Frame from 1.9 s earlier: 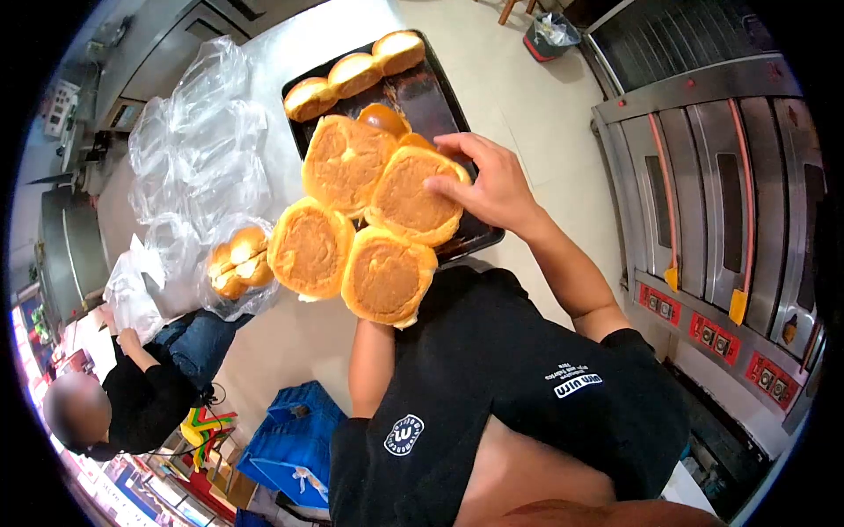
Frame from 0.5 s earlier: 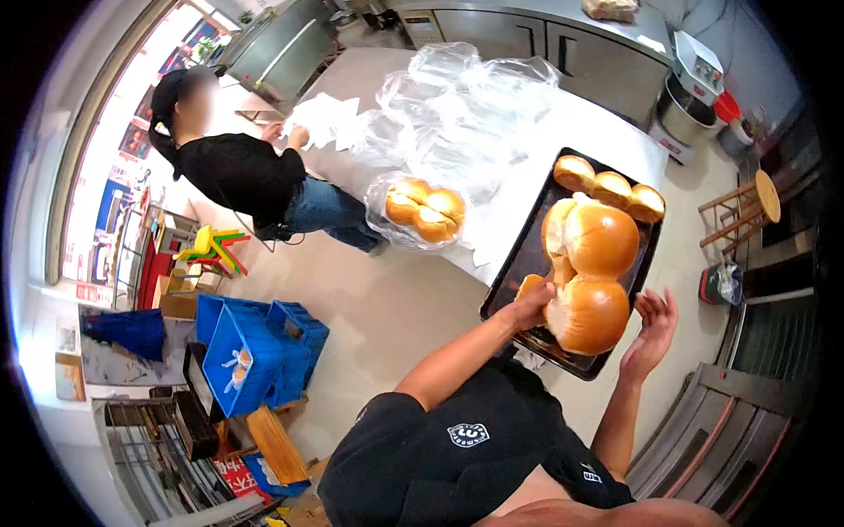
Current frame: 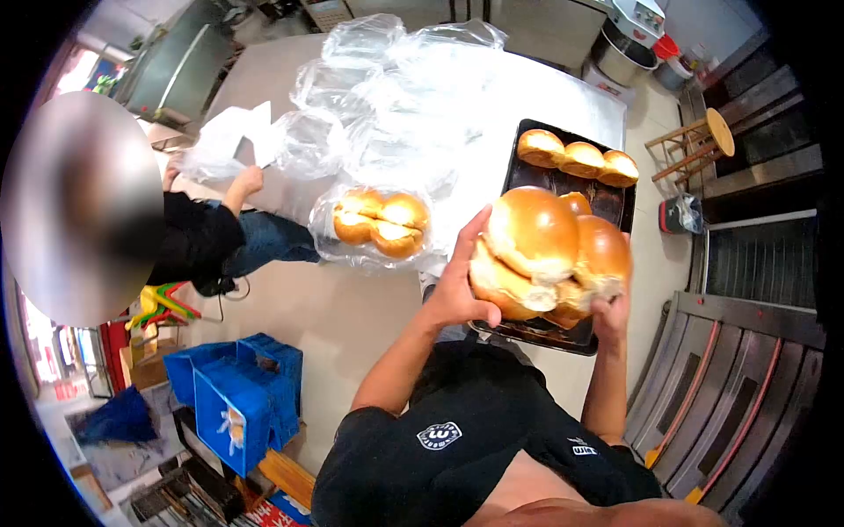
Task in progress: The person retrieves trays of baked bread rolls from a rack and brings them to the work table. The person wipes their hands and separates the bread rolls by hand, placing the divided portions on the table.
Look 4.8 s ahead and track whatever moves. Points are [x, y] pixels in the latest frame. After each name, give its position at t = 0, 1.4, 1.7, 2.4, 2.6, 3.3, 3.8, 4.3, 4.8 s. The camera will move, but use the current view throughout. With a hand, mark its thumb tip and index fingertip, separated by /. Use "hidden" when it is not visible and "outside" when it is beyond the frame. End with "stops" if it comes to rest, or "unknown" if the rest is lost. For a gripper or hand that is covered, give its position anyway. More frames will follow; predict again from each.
cluster of four bread rolls: [547, 260] [382, 142] stops
pair of joined bread rolls: hidden [553, 295] [552, 299] [458, 269] [447, 265] [469, 256] [545, 263] [540, 258] [540, 258]
pair of joined bread rolls: [575, 206] [575, 206] [575, 206] [575, 234] [582, 244] [588, 264] [640, 296] [649, 352] [655, 398]
left hand: [497, 320]/[479, 207] [533, 291]/[538, 273] [559, 330]/[584, 287] [430, 247]/[497, 243] [427, 242]/[483, 235] [439, 215]/[474, 211] [578, 260]/[568, 232] [631, 342]/[629, 341] [628, 372]/[616, 374]
right hand: [594, 296]/[621, 240] [584, 314]/[590, 318] [592, 313]/[585, 320] [576, 245]/[599, 222] [603, 257]/[592, 243] [617, 292]/[596, 266] [656, 327]/[644, 297] [650, 386]/[650, 360] [649, 425]/[656, 399]

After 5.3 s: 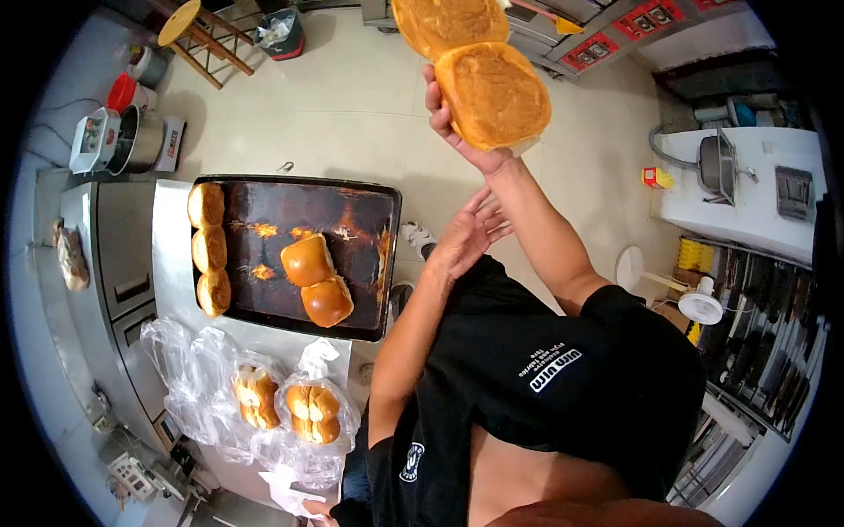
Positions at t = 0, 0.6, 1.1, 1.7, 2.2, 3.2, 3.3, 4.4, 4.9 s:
pair of joined bread rolls: [316, 281] [316, 281] [314, 278] [295, 348] [288, 366] outside outside [275, 420] [239, 453]
pair of joined bread rolls: [472, 59] [491, 49] [431, 110] [334, 210] [290, 277] [221, 514] [221, 514] [222, 493] outside
left hand: [469, 215]/[495, 184] [406, 244]/[414, 246] [345, 284]/[290, 287] [300, 405]/[286, 346] [302, 420]/[280, 362] outside outside [287, 478]/[263, 429] [275, 520]/[216, 456]
right hand: [499, 72]/[446, 58] [502, 63]/[441, 48] [457, 121]/[402, 127] [359, 207]/[325, 214] [288, 319]/[253, 279] unknown

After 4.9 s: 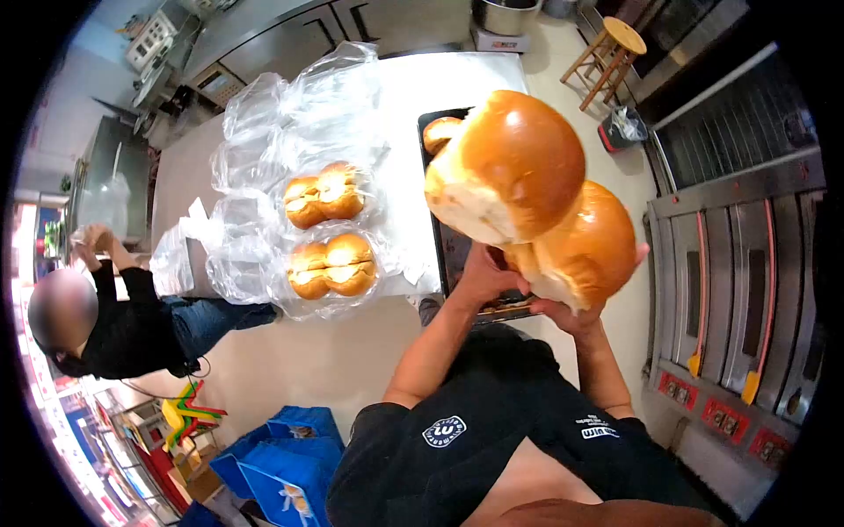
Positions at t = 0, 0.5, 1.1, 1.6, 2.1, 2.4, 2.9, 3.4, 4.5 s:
pair of joined bread rolls: [481, 224] [373, 159] [332, 156] [330, 153] stops
pair of joined bread rolls: [541, 204] [364, 113] [326, 128] stops
single bread roll: [475, 111] [475, 111] [475, 111] [475, 111] [505, 120] [509, 131] [530, 218] [519, 276] [488, 275]
single bread roll: [437, 121] [437, 121] [437, 121] [437, 121] [437, 121] [479, 135] [500, 190] [495, 254] [456, 268]
single bread roll: [442, 134] [442, 134] [442, 134] [442, 134] [442, 134] [441, 147] [456, 170] [413, 219] [346, 240]
left hand: [519, 284]/[498, 206] [316, 141]/[301, 107] [297, 139]/[293, 132] [301, 141]/[286, 133] [296, 138]/[288, 133] [341, 167]/[342, 164] [462, 178]/[480, 178] [431, 244]/[447, 220] [388, 271]/[401, 233]
right hand: [531, 314]/[623, 243] [400, 158]/[424, 96] [341, 139]/[361, 111] [344, 136]/[355, 109] [481, 124]/[469, 99] [512, 143]/[503, 114] [519, 236]/[535, 207] [570, 284]/[561, 256] [485, 307]/[506, 269]

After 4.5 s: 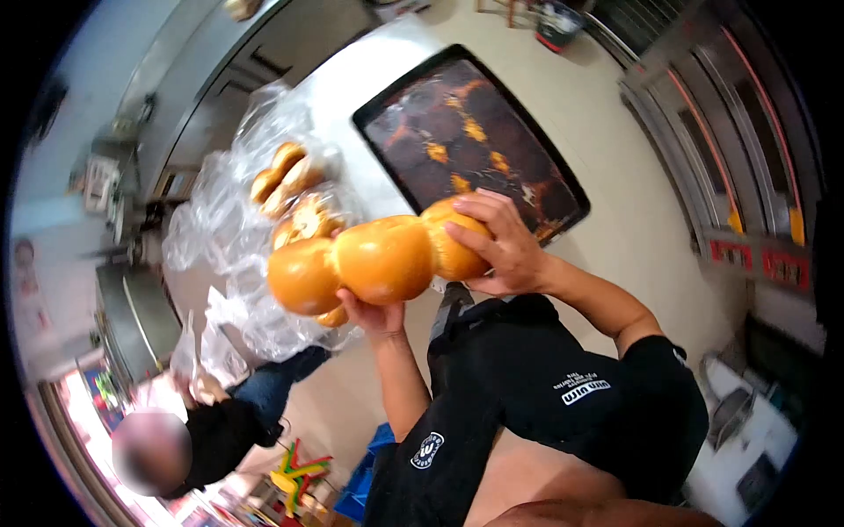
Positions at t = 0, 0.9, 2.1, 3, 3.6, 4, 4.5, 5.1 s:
single bread roll: [458, 238] [262, 181] [266, 190] stops
single bread roll: [385, 260] [323, 340] [410, 191] [292, 239] [288, 245] stops
single bread roll: [306, 275] [281, 371] [288, 340] [325, 338] [336, 282] [340, 286] [307, 322] [322, 342]
left hand: [334, 293]/[346, 243] [285, 376]/[285, 352] [269, 381]/[271, 342] [320, 349]/[316, 346] [316, 354]/[320, 346] [326, 350]/[331, 346] [330, 383]/[336, 378] [385, 427]/[386, 419]
right hand: [470, 278]/[447, 231] [258, 197]/[236, 177] [388, 189]/[341, 212] [303, 317]/[283, 304] [334, 254]/[309, 287] [345, 261]/[319, 288] [332, 332]/[293, 315] [387, 355]/[383, 352]

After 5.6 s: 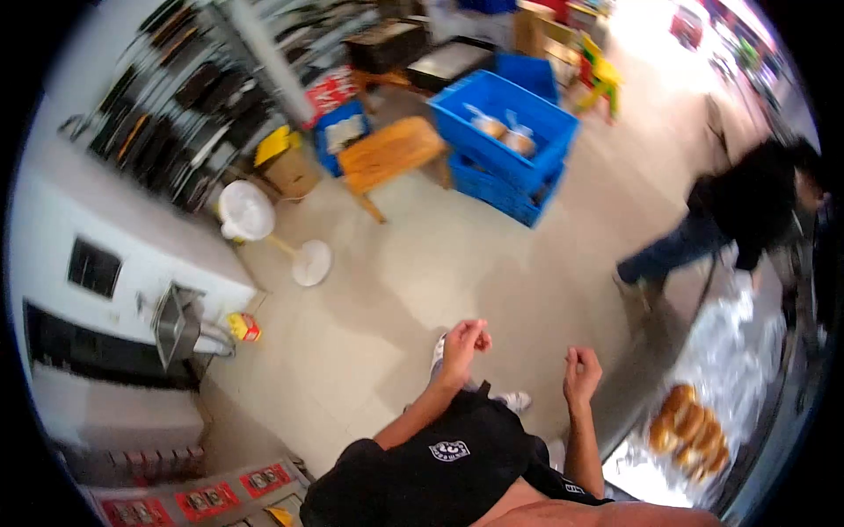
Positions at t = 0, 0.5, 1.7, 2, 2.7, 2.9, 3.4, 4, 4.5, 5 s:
black baking tray full of rolls: hidden hidden [126, 137] [126, 137] [130, 131] [139, 114] [157, 128] [150, 172] [213, 279] [329, 416]
left hand: [479, 326]/[484, 328] [267, 284]/[278, 283] [203, 186]/[215, 178] [194, 193]/[202, 180] [182, 173]/[188, 164] [167, 162]/[170, 154] [160, 151]/[166, 154] [183, 153]/[181, 177] [250, 219]/[254, 246] [352, 361]/[350, 375]
right hand: [573, 351]/[573, 356] [355, 266]/[362, 268] [191, 135]/[193, 145] [145, 130]/[150, 137] [135, 126]/[138, 129] [151, 102]/[155, 106] [200, 100]/[198, 103] [197, 129]/[191, 141] [186, 217]/[186, 230] [236, 370]/[249, 385]

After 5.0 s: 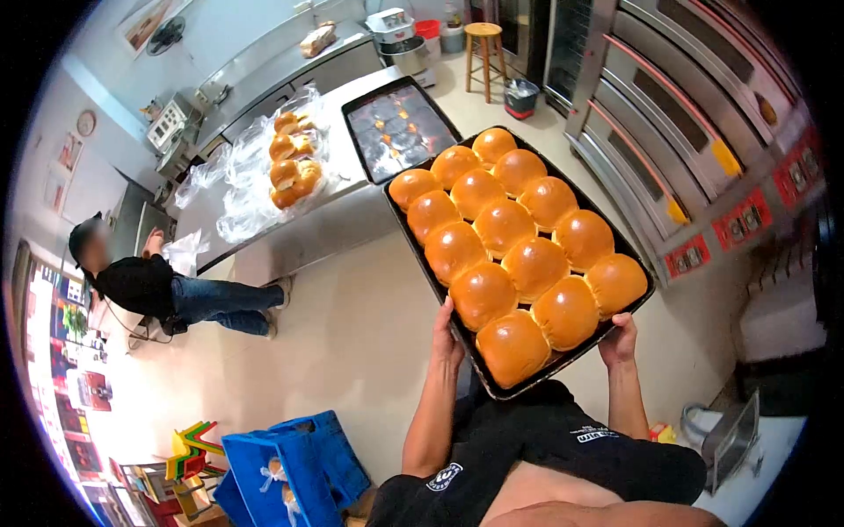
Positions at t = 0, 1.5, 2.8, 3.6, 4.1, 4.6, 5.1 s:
black baking tray full of rolls: [512, 250] [393, 122] stops
white paper tissue: hidden [359, 123] [342, 138] [347, 143] [399, 79] [378, 104] [333, 138]
left hand: [446, 298]/[465, 288] [354, 136]/[352, 137] [348, 146]/[344, 143] [351, 151]/[346, 147] [394, 90]/[394, 83] [378, 111]/[377, 107] [346, 143]/[341, 144]
right hand: [616, 318]/[605, 298] [391, 108]/[389, 114] [452, 113]/[453, 111] [496, 116]/[498, 112] [447, 77]/[436, 87] [401, 94]/[398, 100] [438, 118]/[446, 118]

